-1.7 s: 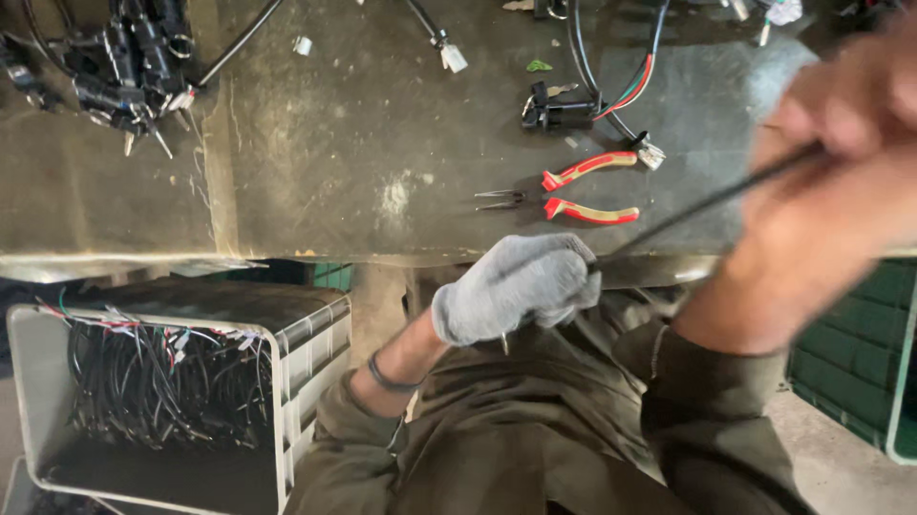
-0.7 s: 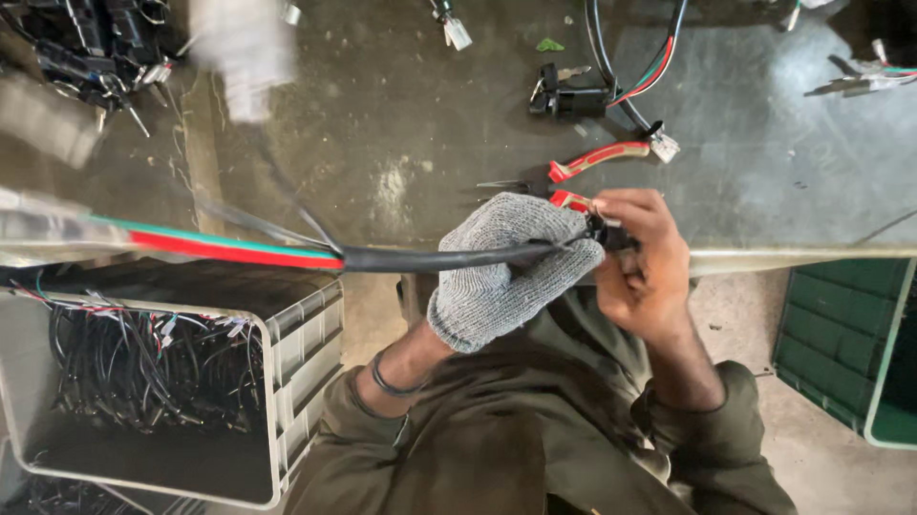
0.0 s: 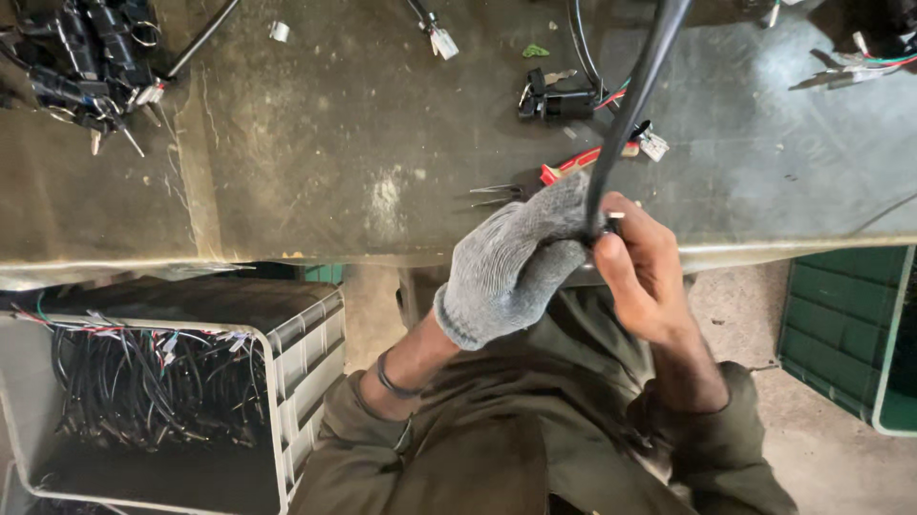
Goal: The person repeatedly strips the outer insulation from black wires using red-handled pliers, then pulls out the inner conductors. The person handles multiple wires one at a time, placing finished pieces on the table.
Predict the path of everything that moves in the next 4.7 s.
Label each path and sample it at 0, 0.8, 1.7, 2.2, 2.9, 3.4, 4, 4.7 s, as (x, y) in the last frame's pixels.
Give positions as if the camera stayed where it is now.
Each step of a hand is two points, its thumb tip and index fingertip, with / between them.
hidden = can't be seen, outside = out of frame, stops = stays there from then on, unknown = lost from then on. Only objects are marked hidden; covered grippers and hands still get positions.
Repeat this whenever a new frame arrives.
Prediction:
red-handled pliers: (556, 177) (556, 177) (556, 177) (556, 177) (556, 177) (583, 176) (594, 213) (582, 216)
key switch with black cable: (610, 150) (511, 179) (493, 194) (463, 238) (548, 116) (583, 104) (655, 192) (636, 152)
left hand: (575, 252)/(575, 188) (558, 268)/(567, 203) (540, 284)/(555, 236) (547, 320)/(567, 276) (547, 212)/(552, 161) (500, 199)/(526, 177) (534, 232)/(555, 174) (561, 261)/(532, 171)
right hand: (593, 242)/(579, 231) (567, 248)/(554, 226) (566, 280)/(558, 274) (566, 293)/(552, 267) (589, 208)/(594, 175) (585, 198)/(606, 165) (582, 213)/(586, 185) (567, 224)/(574, 194)

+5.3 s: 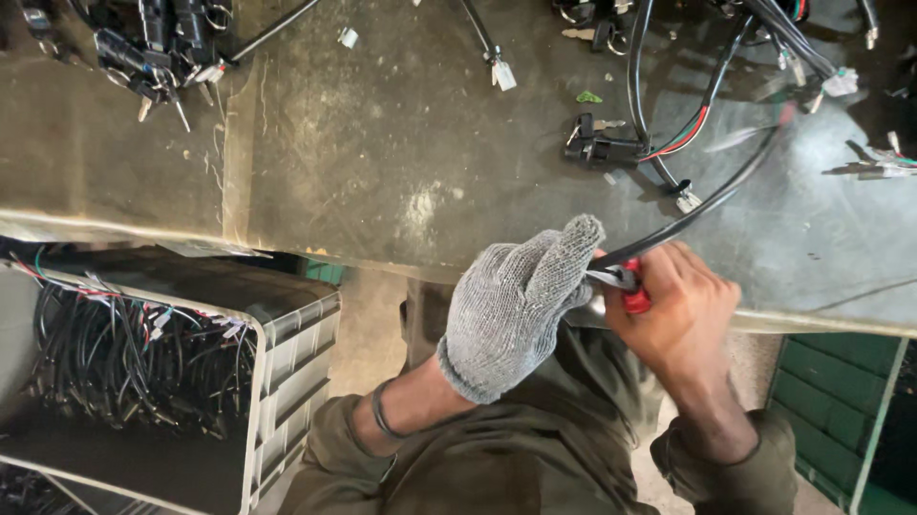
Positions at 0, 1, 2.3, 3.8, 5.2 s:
red-handled pliers: (630, 283) (615, 261) (683, 236) stops
key switch with black cable: (681, 225) (665, 203) hidden hidden hidden
key switch with black cable: (656, 153) (656, 153) (665, 135) (779, 405) (521, 222)
left hand: (581, 296)/(592, 227) (576, 274)/(573, 194) (644, 161)/(642, 119) (707, 433)/(708, 423) (610, 289)/(604, 239)
right hand: (608, 273)/(634, 267) (604, 261)/(626, 242) outside/(900, 116) outside (616, 290)/(621, 246)

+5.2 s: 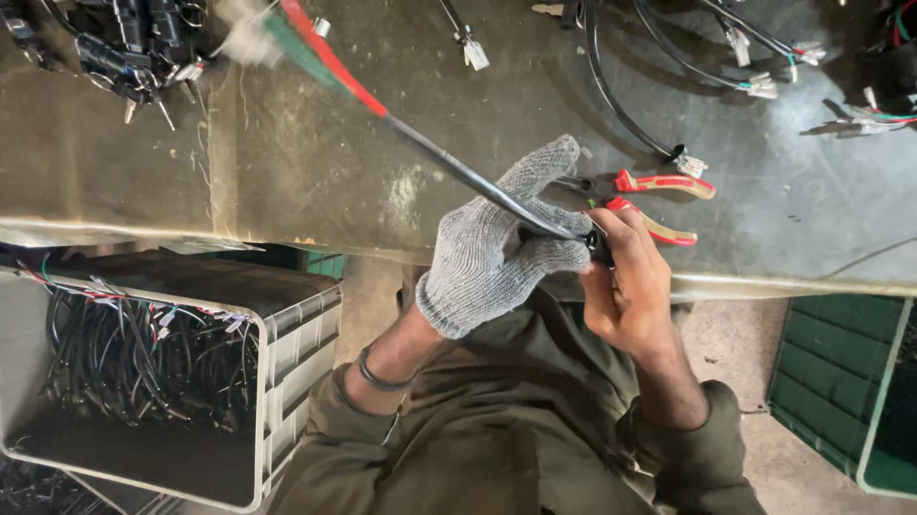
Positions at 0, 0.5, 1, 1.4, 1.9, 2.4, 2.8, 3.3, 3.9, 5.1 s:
red-handled pliers: (622, 195) (622, 195) (622, 195) (622, 195) (630, 193) (617, 243) (610, 239) (615, 257) (616, 270) (622, 177)
key switch with black cable: (494, 195) (507, 199) (491, 328) (604, 139) (631, 143) (672, 202) (630, 176) (658, 179) (685, 177) (667, 204)
left hand: (578, 252)/(570, 204) (576, 263)/(595, 229) (576, 328)/(593, 301) (579, 240)/(599, 195) (552, 235)/(572, 213) (568, 290)/(583, 226) (564, 279)/(553, 188) (577, 277)/(574, 202) (572, 272)/(598, 209) (564, 273)/(549, 178)
right hand: (593, 257)/(594, 213) (586, 256)/(568, 248) (595, 320)/(555, 283) (602, 247)/(622, 211) (612, 219)/(660, 176) (583, 235)/(616, 225) (585, 243)/(604, 217) (594, 253)/(614, 241) (589, 276)/(614, 255) (706, 143)/(689, 144)

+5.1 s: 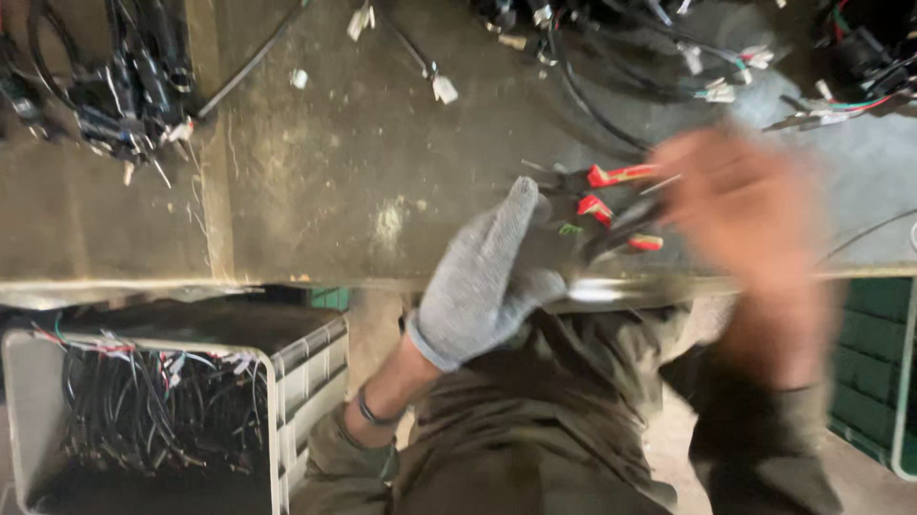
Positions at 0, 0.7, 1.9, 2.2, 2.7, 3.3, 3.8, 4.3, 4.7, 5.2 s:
key switch with black cable: (638, 212) (626, 13) hidden hidden hidden hidden hidden hidden hidden hidden
key switch with black cable: hidden hidden (545, 261) (514, 266) (661, 332) (549, 191) (472, 263) (457, 247) (472, 209) (471, 212)
left hand: (547, 287)/(518, 199) (515, 240)/(510, 184) (526, 230)/(543, 199) (459, 221)/(517, 207) (573, 328)/(619, 308) (493, 246)/(538, 245) (534, 272)/(517, 243) (535, 274)/(503, 176) (543, 265)/(541, 233) (543, 283)/(554, 231)
right hand: (665, 150)/(651, 152) (643, 64)/(647, 57) (557, 266)/(554, 226) (539, 299)/(537, 266) (690, 310)/(679, 315) (636, 188)/(621, 169) (555, 247)/(551, 212) (554, 267)/(557, 230) (557, 260)/(542, 240) (552, 265)/(531, 256)

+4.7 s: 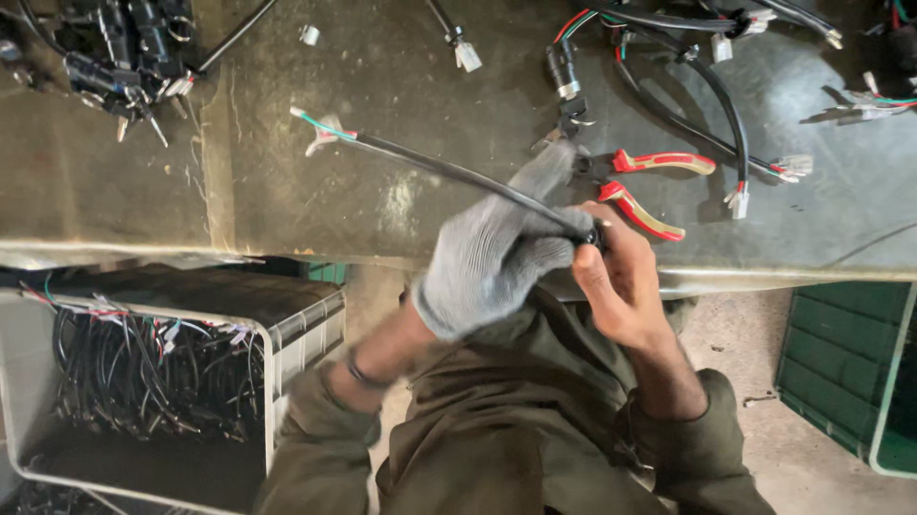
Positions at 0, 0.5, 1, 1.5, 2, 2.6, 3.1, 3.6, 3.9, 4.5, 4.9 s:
red-handled pliers: (616, 176) (616, 176) (616, 176) (617, 180) (619, 231) (613, 242) (620, 255) (605, 254) (619, 273) (630, 170) (630, 170)
key switch with black cable: (494, 187) (492, 191) (534, 147) (497, 118) (652, 177) (644, 171) (634, 166) (641, 161) (664, 228) (592, 138) hidden
left hand: (568, 251)/(570, 217) (566, 269)/(582, 215) (572, 240)/(585, 232) (486, 183)/(506, 157) (551, 251)/(569, 205) (580, 293)/(558, 196) (575, 276)/(571, 209) (566, 283)/(563, 194) (579, 330)/(596, 248) (549, 266)/(544, 177) (532, 231)/(522, 160)
right hand: (578, 246)/(562, 224) (571, 251)/(548, 240) (574, 252)/(560, 225) (577, 204)/(637, 152) (596, 242)/(605, 204) (592, 245)/(594, 217) (584, 254)/(621, 246) (580, 247)/(606, 237) (559, 262)/(581, 246) (577, 185)/(590, 185) (889, 11)/outside

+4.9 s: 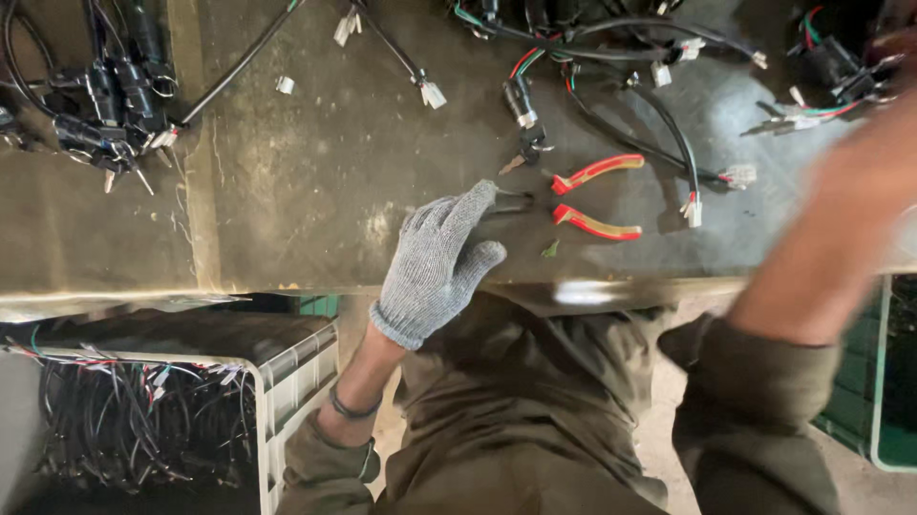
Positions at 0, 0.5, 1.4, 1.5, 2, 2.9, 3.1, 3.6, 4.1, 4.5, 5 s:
key switch with black cable: hidden (518, 38) (579, 196) (614, 209) (480, 281) (651, 286) (519, 193) (435, 265) (463, 317) (444, 274) (533, 207)
left hand: (502, 252)/(486, 187) (486, 212)/(469, 156) (521, 279)/(539, 239) (512, 249)/(530, 217) (398, 236)/(463, 217) (579, 326)/(561, 299) (494, 232)/(518, 252) (524, 270)/(514, 244) (538, 301)/(525, 262) (544, 290)/(533, 244) (544, 256)/(550, 211)
right hand: (791, 39)/(817, 24) (532, 67)/(538, 46) (599, 202)/(563, 200) (600, 229)/(564, 235) (513, 298)/(515, 279) (833, 251)/(837, 210) (649, 168)/(655, 118) (554, 269)/(569, 223) (564, 275)/(549, 242) (545, 283)/(542, 255) (559, 255)/(542, 259)

